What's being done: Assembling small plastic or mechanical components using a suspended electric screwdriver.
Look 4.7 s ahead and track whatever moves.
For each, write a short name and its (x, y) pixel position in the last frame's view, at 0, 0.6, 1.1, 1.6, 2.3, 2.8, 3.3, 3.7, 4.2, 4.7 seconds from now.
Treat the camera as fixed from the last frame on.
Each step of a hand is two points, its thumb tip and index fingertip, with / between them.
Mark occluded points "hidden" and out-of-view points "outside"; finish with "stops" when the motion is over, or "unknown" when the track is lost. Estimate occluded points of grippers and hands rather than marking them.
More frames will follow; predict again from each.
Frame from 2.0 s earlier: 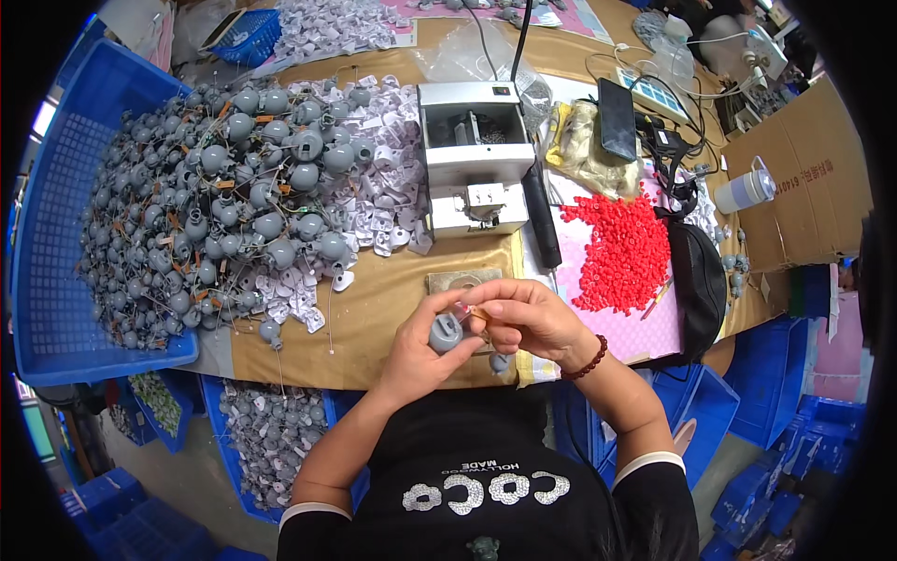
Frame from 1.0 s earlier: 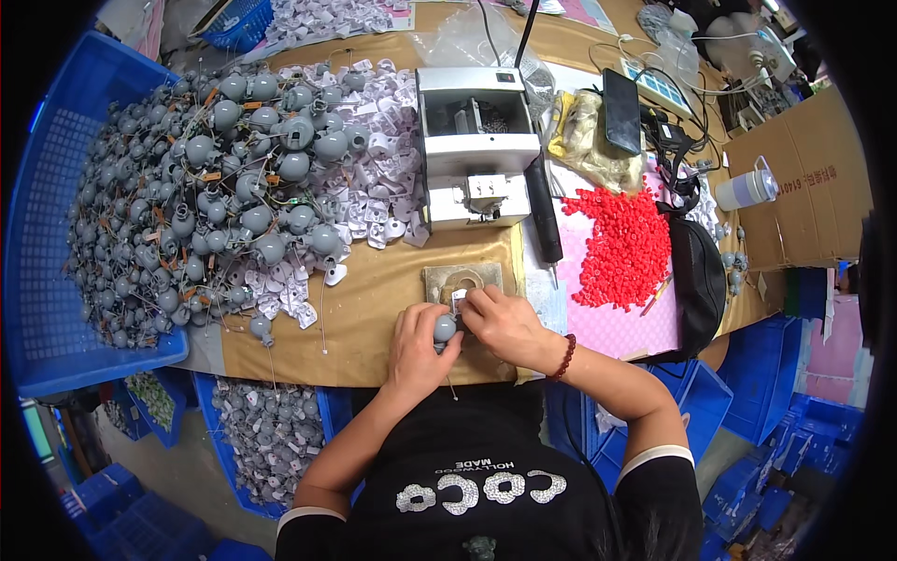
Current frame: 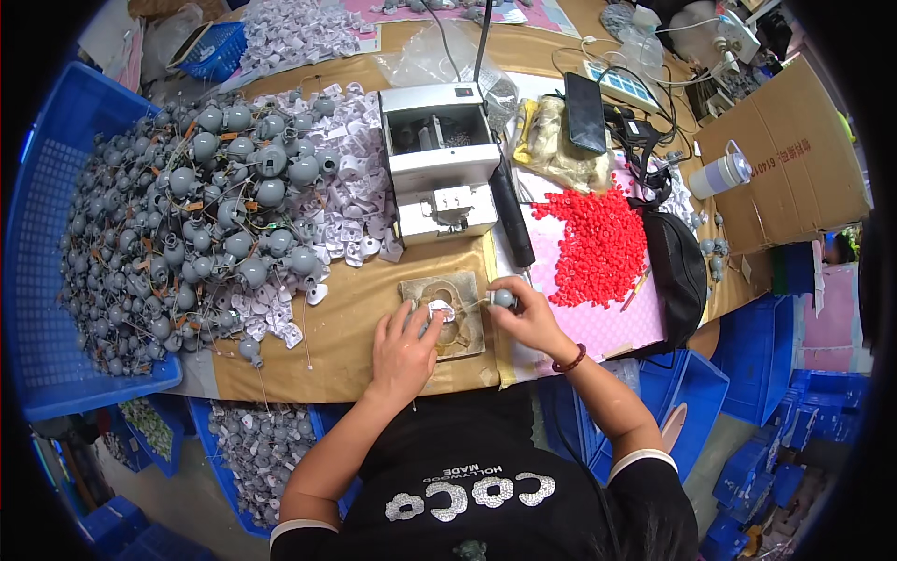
black electric screwdriver: (510, 217) (510, 217) (510, 217) (513, 209) (473, 128) (496, 255) (501, 267) (497, 319) (505, 241) (508, 206)
grey wired ball-shaped toy body: (418, 317) (435, 305) (444, 298) (446, 309) (446, 307) (446, 312) (445, 314) (443, 308) stops
left hand: (426, 344)/(438, 315) (429, 338)/(438, 319) (443, 324)/(441, 298) (441, 321)/(442, 296) (442, 320)/(439, 299) (439, 318)/(439, 298) (440, 320)/(437, 300) (444, 323)/(439, 297) (436, 317)/(431, 292) (434, 324)/(432, 302)
right hand: (488, 316)/(486, 294) (451, 312)/(452, 296) (442, 311)/(450, 288) (501, 202)/(521, 174) (422, 161)/(436, 115) (436, 295)/(446, 224) (439, 303)/(443, 248) (442, 326)/(447, 306) (446, 279)/(455, 251) (464, 259)/(466, 247)

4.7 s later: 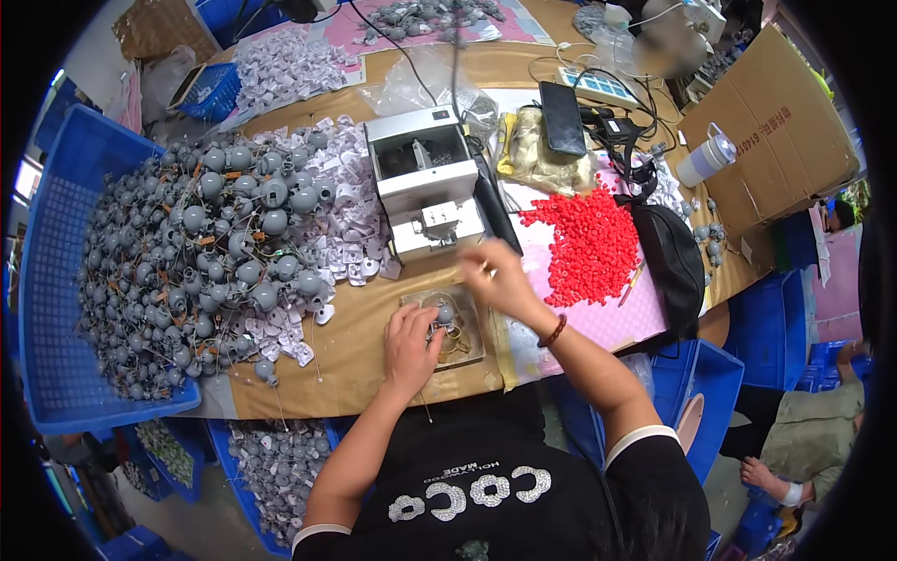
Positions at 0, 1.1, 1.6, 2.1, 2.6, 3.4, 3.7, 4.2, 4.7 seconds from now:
grey wired ball-shaped toy body: hidden hidden hidden hidden (229, 240) (421, 374) (424, 362) (429, 357) (400, 333)
small white plastic plate: hidden (292, 349) (428, 363) (439, 320) stops
tiny red plastic piece: hidden (555, 236) (540, 247) (447, 317) (444, 319) (439, 322) (439, 322) hidden hidden
left hand: (438, 333)/(434, 313) (318, 369)/(301, 365) (424, 376)/(420, 363) (440, 331)/(440, 309) (245, 260)/(252, 249) (436, 351)/(430, 349) (437, 360)/(430, 349) (439, 358)/(436, 347) (436, 351)/(442, 322)
right hand: (459, 269)/(460, 259) (558, 247)/(554, 245) (544, 256)/(545, 252) (456, 330)/(453, 323) (455, 331)/(445, 319) (462, 323)/(455, 316) (459, 332)/(452, 324) (459, 338)/(446, 325) (486, 315)/(471, 300)

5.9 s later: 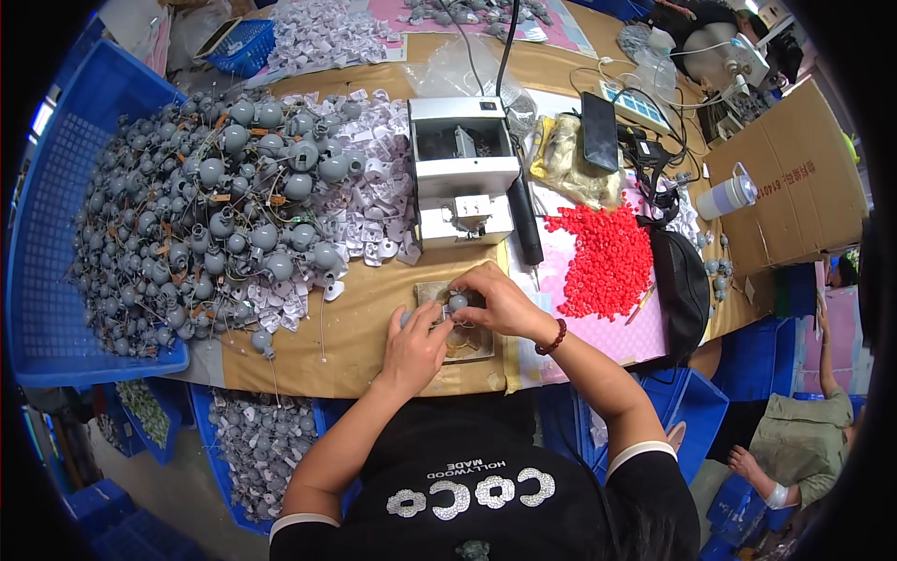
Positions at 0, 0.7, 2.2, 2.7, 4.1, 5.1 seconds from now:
black electric screwdriver: (524, 220) (524, 220) (507, 247) (508, 278) (524, 227) (524, 227)
left hand: (439, 339)/(447, 323) (452, 326)/(453, 303) (451, 324)/(450, 302) (450, 324)/(448, 307) (454, 327)/(452, 308) (356, 426)/(354, 409)
right hand: (459, 318)/(454, 289) (481, 276)/(484, 243) (455, 279)/(466, 216) (451, 309)/(456, 268) (465, 302)/(464, 294) (582, 234)/(578, 221)

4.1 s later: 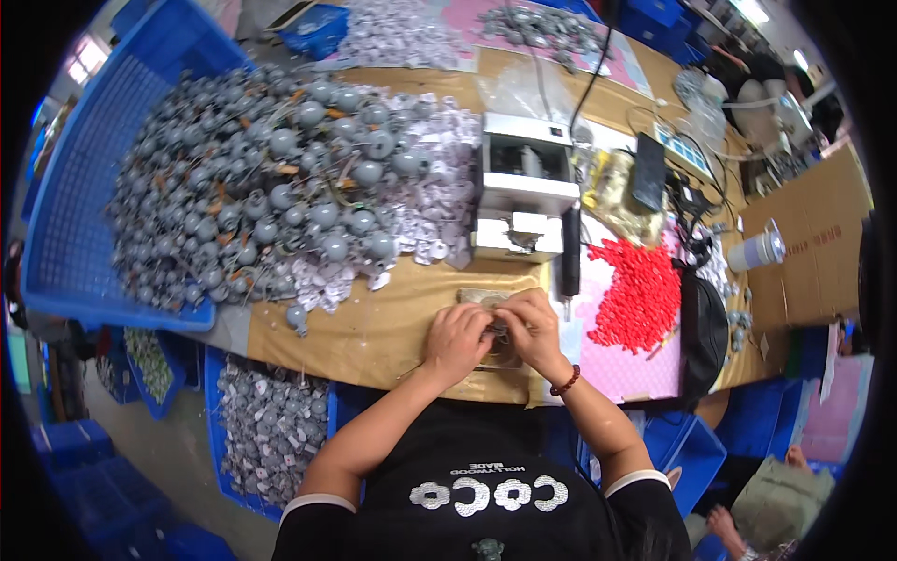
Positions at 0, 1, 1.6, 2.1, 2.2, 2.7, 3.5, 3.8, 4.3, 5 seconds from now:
grey wired ball-shaped toy body: hidden hidden (377, 146) (377, 146) (377, 146) (377, 146) (374, 142) (462, 246) (471, 369) (468, 362)
small white plastic plate: hidden hidden (375, 273) (395, 321) (389, 325) (494, 330) (488, 323) stops
tiny red plastic piece: hidden hidden hidden (618, 268) (616, 269) (599, 276) (527, 313) (493, 329) hidden hidden
left hand: (488, 336)/(491, 318) (373, 416)/(373, 399) (386, 298)/(391, 278) (398, 340)/(395, 323) (394, 344)/(391, 326) (484, 343)/(490, 327) (389, 148)/(370, 126) (455, 186)/(458, 159) (489, 331)/(498, 326) (481, 363)/(481, 348)
right hand: (505, 313)/(506, 306) (618, 267)/(616, 254) (615, 288)/(612, 283) (615, 282)/(613, 276) (615, 281)/(613, 277) (604, 289)/(599, 280) (491, 339)/(490, 327) (556, 301)/(561, 279) (517, 335)/(506, 322) (498, 344)/(492, 330)

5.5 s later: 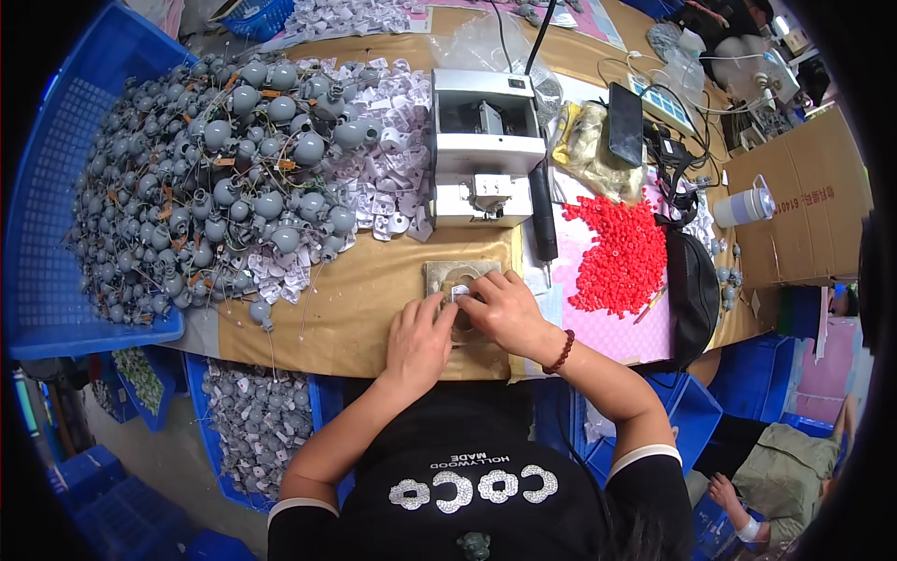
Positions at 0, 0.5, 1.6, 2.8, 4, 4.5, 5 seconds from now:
black electric screwdriver: (542, 213) (542, 213) (542, 213) (574, 171) (532, 241) (530, 276) (529, 255)
grey wired ball-shaped toy body: (437, 317) (434, 317) (460, 294) (468, 288) (464, 292) stops
left hand: (446, 334)/(450, 309) (451, 337)/(455, 302) (444, 328)/(458, 301) (459, 306)/(461, 282) stops
right hand: (473, 318)/(464, 303) (477, 315)/(466, 303) (476, 304)/(472, 276) (551, 196)/(581, 168) (467, 272)/(490, 209) (460, 299)/(475, 251) (471, 276)/(488, 228)

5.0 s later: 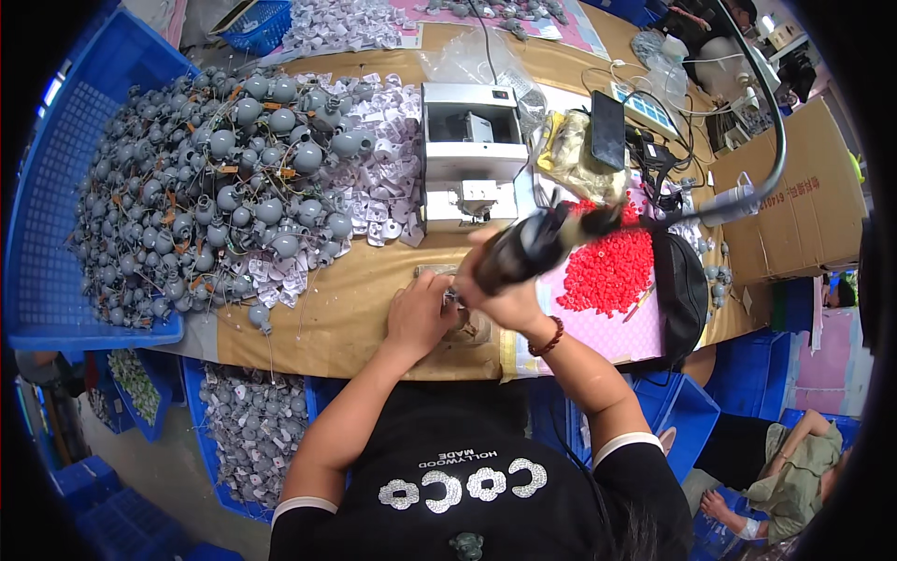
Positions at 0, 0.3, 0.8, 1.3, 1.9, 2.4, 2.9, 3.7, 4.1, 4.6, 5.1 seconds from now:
black electric screwdriver: (516, 255) (544, 198) (528, 223) stops
grey wired ball-shaped toy body: (451, 296) (459, 287) (455, 284) (227, 462) hidden hidden hidden hidden hidden hidden hidden
grey wired ball-shaped toy body: hidden hidden hidden hidden hidden (349, 143) (349, 143) (349, 143) (346, 129) (336, 115) (274, 72)
small white plastic plate: hidden hidden hidden hidden hidden (379, 228) (444, 288) (450, 300) stops
tiny red plastic piece: hidden hidden hidden hidden hidden (580, 233) (528, 270) hidden hidden (453, 303) (453, 303)
left hand: (452, 307)/(448, 285) (453, 307)/(451, 283) (444, 303)/(444, 277) (238, 457)/(222, 453) (218, 392)/(207, 382) (387, 253)/(392, 233) (427, 291)/(436, 279) (433, 287)/(437, 254) (346, 158)/(359, 128) (329, 143)/(341, 117) (276, 91)/(271, 57)
right hand: (461, 275)/(476, 230) (532, 214)/(548, 190) (464, 248)/(463, 251) (537, 228)/(531, 225) (595, 240)/(591, 229) (584, 244)/(584, 238) (532, 278)/(533, 273) (461, 314)/(460, 306) (464, 312)/(457, 301) (486, 294)/(483, 285) (504, 273)/(499, 264)

